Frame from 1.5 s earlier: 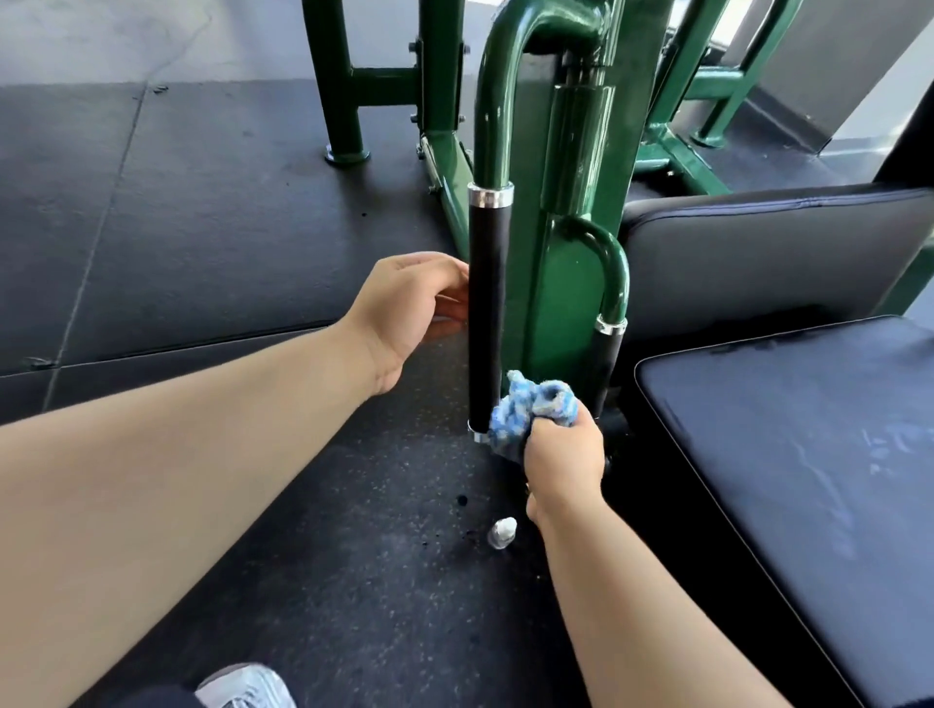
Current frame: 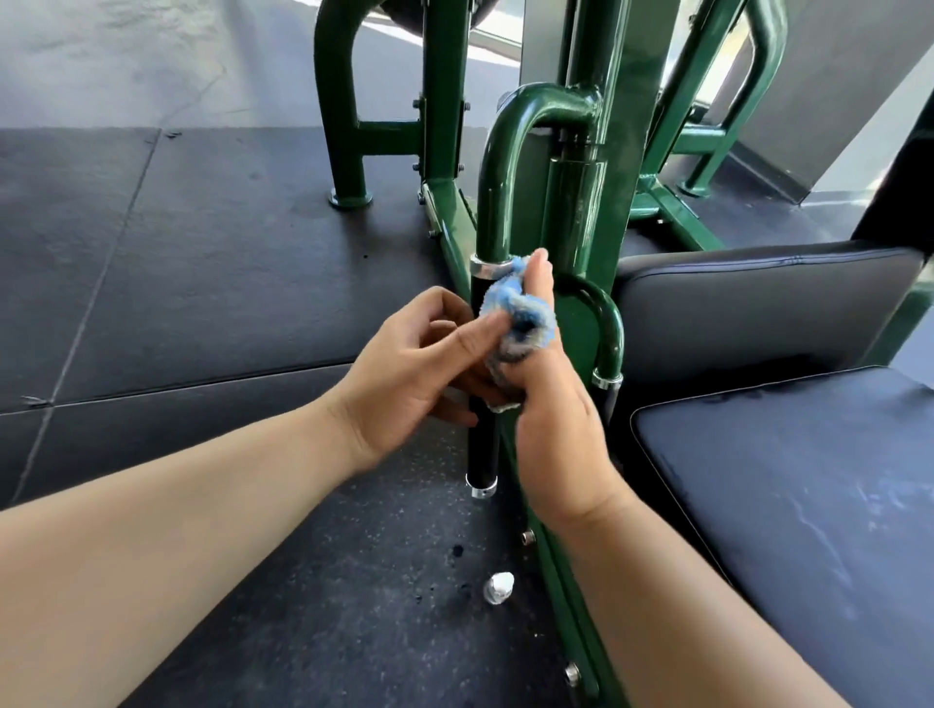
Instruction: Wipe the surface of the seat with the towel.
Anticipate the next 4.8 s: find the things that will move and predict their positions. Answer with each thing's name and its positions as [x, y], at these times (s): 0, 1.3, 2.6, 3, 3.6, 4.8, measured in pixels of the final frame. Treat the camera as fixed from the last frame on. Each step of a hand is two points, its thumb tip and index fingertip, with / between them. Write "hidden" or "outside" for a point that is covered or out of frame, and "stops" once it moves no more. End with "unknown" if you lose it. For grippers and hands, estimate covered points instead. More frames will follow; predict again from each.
blue and white striped towel: [518, 318] [494, 419] [497, 373] [489, 352] [490, 411] [488, 353]
left hand: [514, 329]/[489, 341] [461, 338]/[484, 383] [454, 263]/[487, 312] [481, 325]/[443, 251] [490, 381]/[465, 330] [477, 363]/[481, 320]
right hand: [497, 351]/[524, 249] [508, 411]/[470, 433] [498, 432]/[465, 447] [503, 425]/[470, 436] [531, 411]/[490, 427] [579, 351]/[539, 359]

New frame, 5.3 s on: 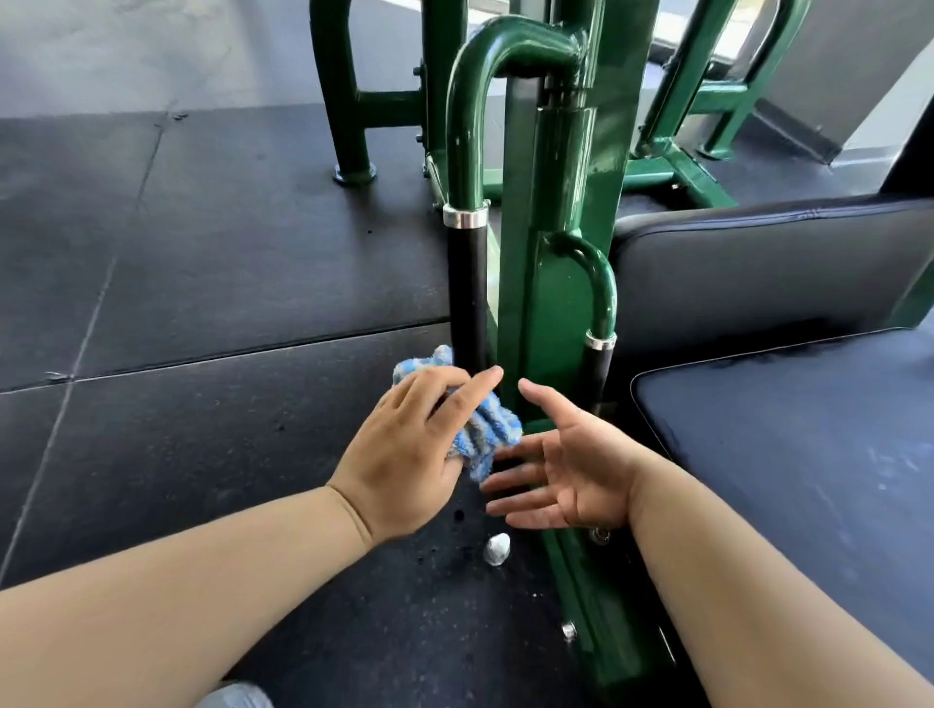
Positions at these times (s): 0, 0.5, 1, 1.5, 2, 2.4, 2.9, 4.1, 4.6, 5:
blue and white striped towel: [474, 419] [501, 247] [532, 290] [503, 409] [500, 454] [445, 211] [454, 394] [615, 331] [657, 334] [609, 411]
left hand: [452, 442]/[490, 377] [404, 316]/[408, 284] [424, 364]/[455, 358] [426, 380]/[455, 389] [443, 399]/[466, 406] [412, 351]/[434, 346] [404, 344]/[431, 340] [558, 398]/[559, 369] [572, 372]/[600, 360] [588, 392]/[598, 375]
right hand: [508, 388]/[481, 460] [490, 294]/[502, 241] [520, 337]/[507, 320] [495, 474]/[465, 447] [515, 464]/[489, 442] [489, 213]/[475, 224] [482, 393]/[464, 393] [617, 363]/[614, 366] [645, 369]/[637, 349] [616, 442]/[607, 441]

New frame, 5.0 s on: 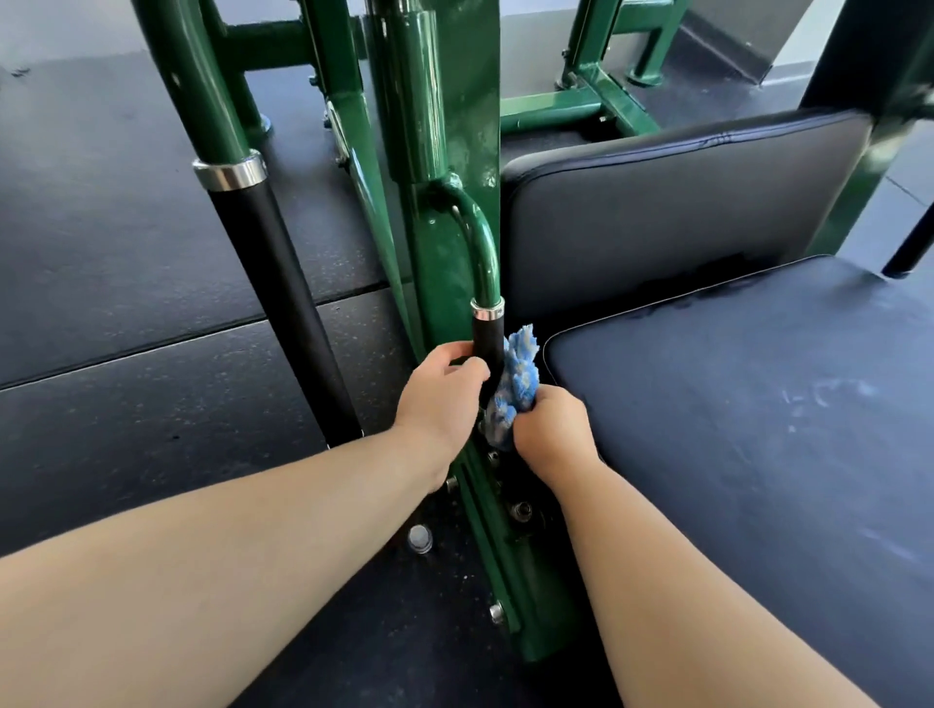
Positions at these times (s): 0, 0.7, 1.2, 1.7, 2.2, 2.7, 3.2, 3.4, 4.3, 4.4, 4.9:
blue and white striped towel: [514, 382] [504, 328] [508, 316] [509, 210] [464, 366] [487, 403] [473, 352] [472, 330] [518, 348] [490, 267] [558, 164]
left hand: [479, 368]/[492, 347] [463, 271]/[486, 276] [441, 263]/[472, 256] [442, 182]/[441, 186] [452, 360]/[446, 336] [461, 356]/[496, 381] [438, 318]/[457, 335] [454, 328]/[447, 310] [445, 345]/[472, 322] [434, 353]/[465, 329] [475, 145]/[526, 140]
right hand: [524, 415]/[512, 416] [550, 296]/[507, 302] [550, 315]/[520, 312] [560, 311]/[535, 307] [565, 318]/[543, 317] [525, 347]/[513, 345] [523, 334]/[500, 345] [559, 278]/[528, 301] [488, 307]/[477, 322] [480, 262]/[455, 280] [528, 165]/[524, 155]

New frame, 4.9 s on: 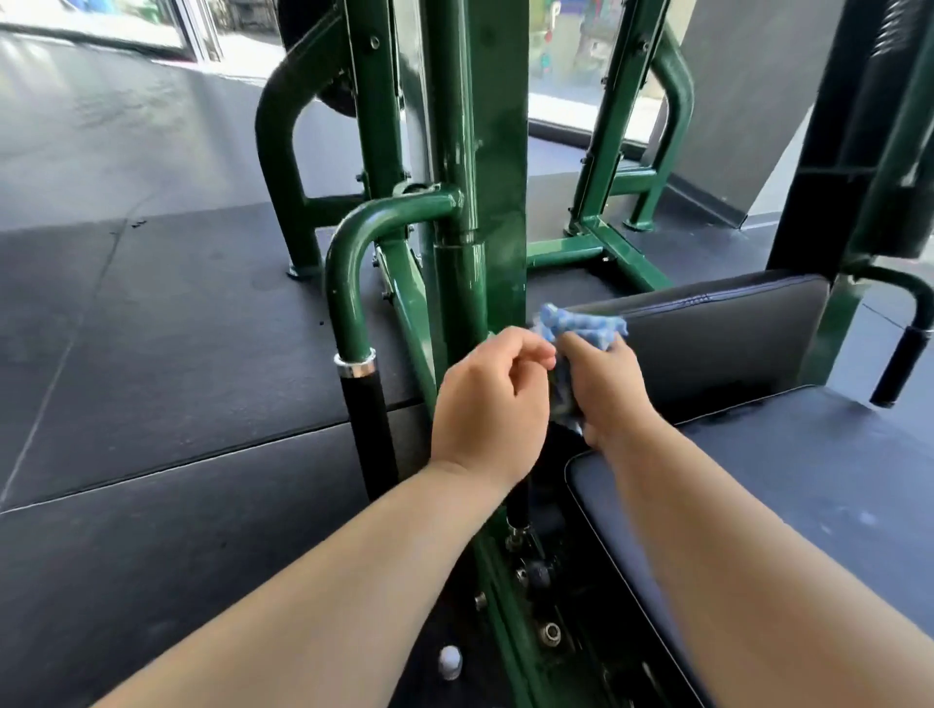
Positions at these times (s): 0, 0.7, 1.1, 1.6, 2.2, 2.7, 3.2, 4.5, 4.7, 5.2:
blue and white striped towel: [572, 336] [315, 266] [434, 206] [447, 241] [437, 327] [531, 358] [491, 592] [656, 554] [750, 453] [777, 364]
small clear spray bottle: [450, 663] [450, 663] [450, 663] [450, 663] [450, 663] [450, 663] [450, 663] [696, 512] [820, 485] [871, 398]
left hand: [517, 347]/[552, 344] [264, 266]/[287, 255] [324, 270]/[348, 262] [327, 258]/[347, 249] [332, 222]/[360, 216] [501, 300]/[495, 293] [458, 534]/[498, 531] [656, 513]/[651, 505] [749, 416]/[742, 410] [740, 350]/[787, 346]
right hand: [549, 336]/[546, 327] [306, 295]/[306, 293] [391, 196]/[391, 196] [432, 224]/[418, 219] [427, 246]/[402, 285] [566, 262]/[511, 288] [505, 516]/[497, 538] [685, 516]/[696, 508] [809, 457]/[808, 463] [875, 349]/[851, 349]

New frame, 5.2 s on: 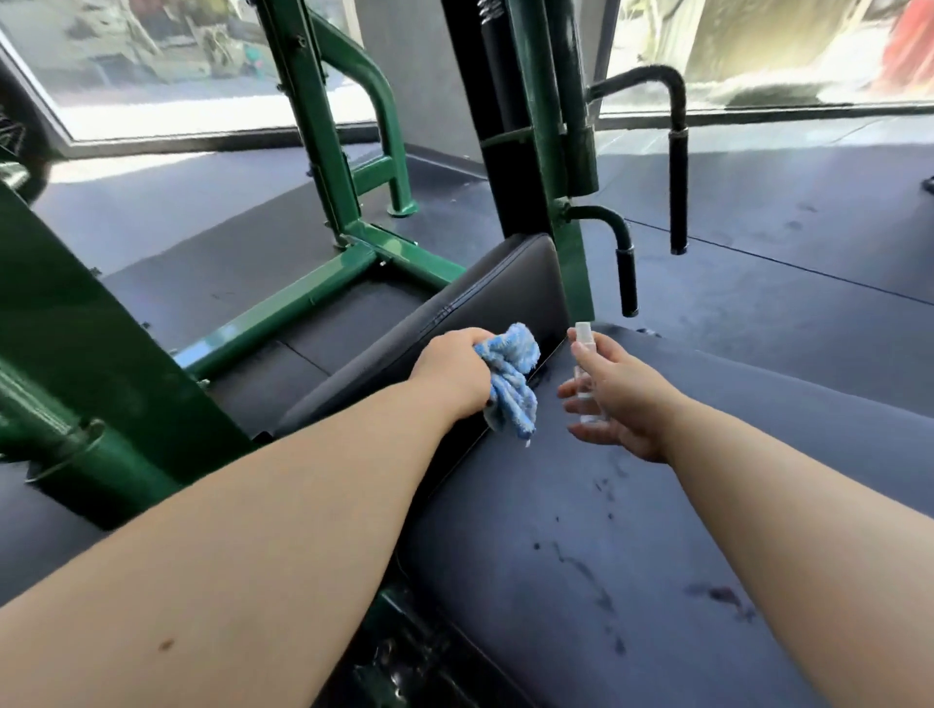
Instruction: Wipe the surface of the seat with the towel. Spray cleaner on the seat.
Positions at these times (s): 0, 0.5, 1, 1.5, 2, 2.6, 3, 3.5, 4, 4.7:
blue and white striped towel: [509, 377] [533, 304] [611, 277] [613, 285] [623, 299] [612, 302] [633, 293] [667, 224] [671, 268] [692, 320]
small clear spray bottle: [587, 377] [599, 305] [661, 264] [673, 268] [668, 281] hidden hidden hidden hidden [740, 348]
left hand: [474, 379]/[511, 353] [501, 302]/[533, 285] [604, 255]/[599, 271] [595, 271]/[597, 257] [604, 286]/[607, 280] [593, 289]/[596, 286] [613, 279]/[619, 274] [643, 214]/[653, 206] [649, 256]/[658, 251] [675, 306]/[676, 301]
right hand: [569, 335]/[556, 337] [600, 263]/[573, 290] [655, 224]/[645, 267] [668, 240]/[662, 269] [661, 256]/[655, 280] [660, 264]/[654, 293] [701, 216]/[682, 259] [734, 144]/[723, 184] [743, 198]/[746, 225] [730, 345]/[730, 347]

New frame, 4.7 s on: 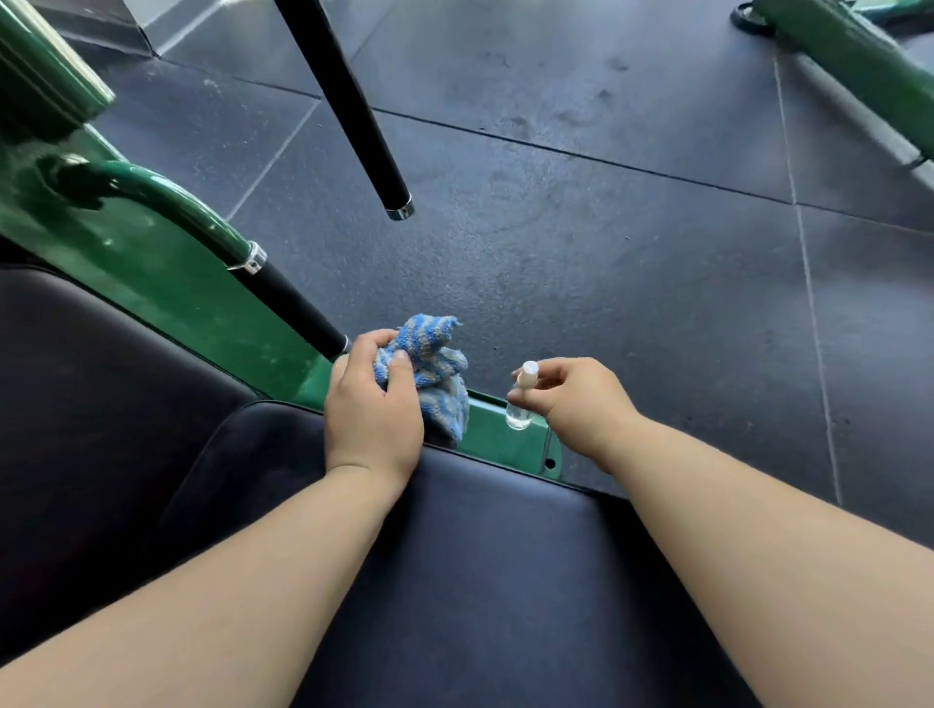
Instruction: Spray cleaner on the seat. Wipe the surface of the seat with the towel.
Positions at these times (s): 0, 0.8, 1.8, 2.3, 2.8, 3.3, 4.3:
blue and white striped towel: [430, 372] [386, 384] [329, 308] [339, 353] [233, 254] [236, 299] [293, 315]
small clear spray bottle: [521, 399] [502, 427] stops
left hand: [394, 353]/[399, 335] [345, 391]/[337, 360] [266, 378]/[292, 362] [304, 383]/[286, 342] [224, 236]/[272, 249] [204, 268]/[225, 269] [312, 325]/[284, 278]
right hand: [507, 389]/[509, 389] [491, 321]/[485, 324] [348, 303]/[306, 286] [341, 365]/[319, 342] [373, 284]/[355, 267] [372, 326]/[358, 330] [383, 324]/[363, 342]

